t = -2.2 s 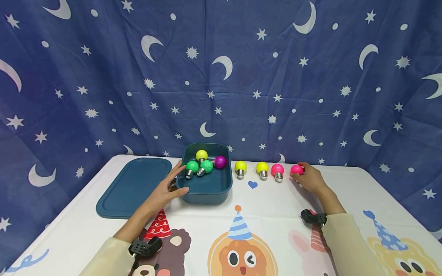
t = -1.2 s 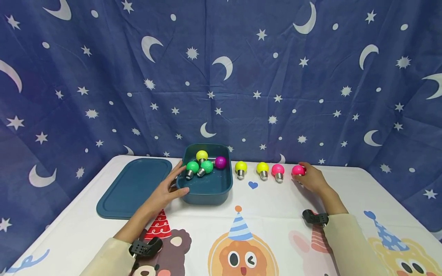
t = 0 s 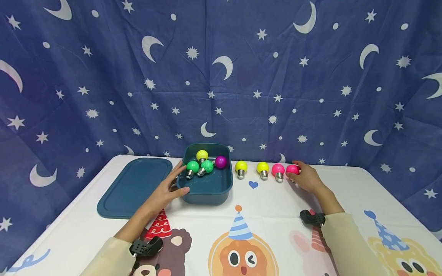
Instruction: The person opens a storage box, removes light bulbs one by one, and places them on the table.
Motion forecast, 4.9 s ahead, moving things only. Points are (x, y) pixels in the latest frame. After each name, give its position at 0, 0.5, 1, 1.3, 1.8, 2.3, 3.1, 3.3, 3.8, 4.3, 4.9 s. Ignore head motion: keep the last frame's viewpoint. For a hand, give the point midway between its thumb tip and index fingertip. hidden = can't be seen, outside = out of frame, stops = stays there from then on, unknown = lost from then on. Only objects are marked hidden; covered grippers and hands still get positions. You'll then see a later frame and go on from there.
green light bulb: (207, 167) (207, 167) (207, 167) (207, 167) (207, 167) (207, 167) (203, 167) (204, 167) (204, 173) (198, 179) (205, 170)
right hand: (290, 168) (292, 169) (293, 168) (295, 162) (272, 148) (209, 161) (199, 167) (200, 167) (201, 173) (194, 181) (201, 172)

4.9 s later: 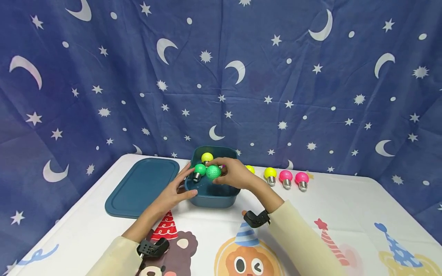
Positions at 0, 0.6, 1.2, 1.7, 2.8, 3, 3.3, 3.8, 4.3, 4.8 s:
green light bulb: (213, 172) (241, 173) (254, 183) (254, 191) stops
right hand: (210, 175) (238, 172) (249, 181) (248, 187) (247, 186) (247, 186) (247, 186) (247, 186) (252, 174) (217, 167)

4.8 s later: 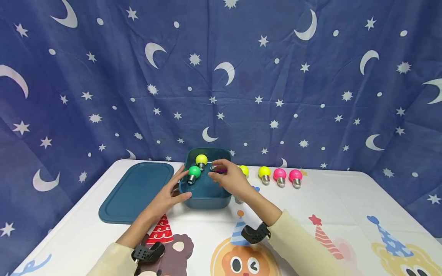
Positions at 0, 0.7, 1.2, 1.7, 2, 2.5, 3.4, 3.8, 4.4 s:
green light bulb: (194, 173) (194, 172) (194, 175) (197, 176) (199, 178) (198, 180) (197, 185) (212, 173) (245, 171)
right hand: (210, 169) (192, 170) (190, 177) (192, 177) (197, 179) (196, 177) (193, 183) (209, 172) (242, 169)

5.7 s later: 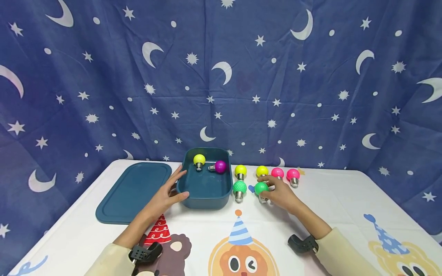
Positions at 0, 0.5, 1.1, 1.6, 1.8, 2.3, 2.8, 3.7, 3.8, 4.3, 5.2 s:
purple light bulb: (220, 167) (220, 167) (220, 167) (220, 167) (220, 167) (220, 167) (218, 166) (213, 172) (211, 175) (203, 180) (201, 182)
right hand: (258, 187) (258, 188) (259, 185) (254, 176) (243, 170) (215, 163) (213, 161) (212, 165) (209, 169) (206, 177) (200, 182)

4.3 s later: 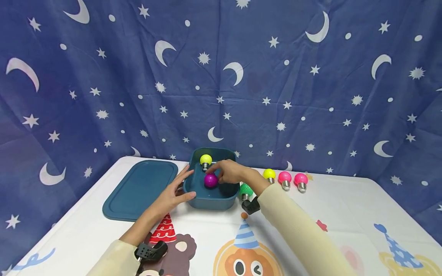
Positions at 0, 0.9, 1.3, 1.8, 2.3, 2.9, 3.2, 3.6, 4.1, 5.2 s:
purple light bulb: (211, 180) (208, 182) (208, 183) (207, 176) (222, 170) (251, 165) (265, 168) (276, 173) (286, 186) (289, 199)
right hand: (213, 178) (207, 182) (205, 184) (204, 178) (221, 172) (250, 168) (263, 169) (274, 173) (283, 184) (286, 196)

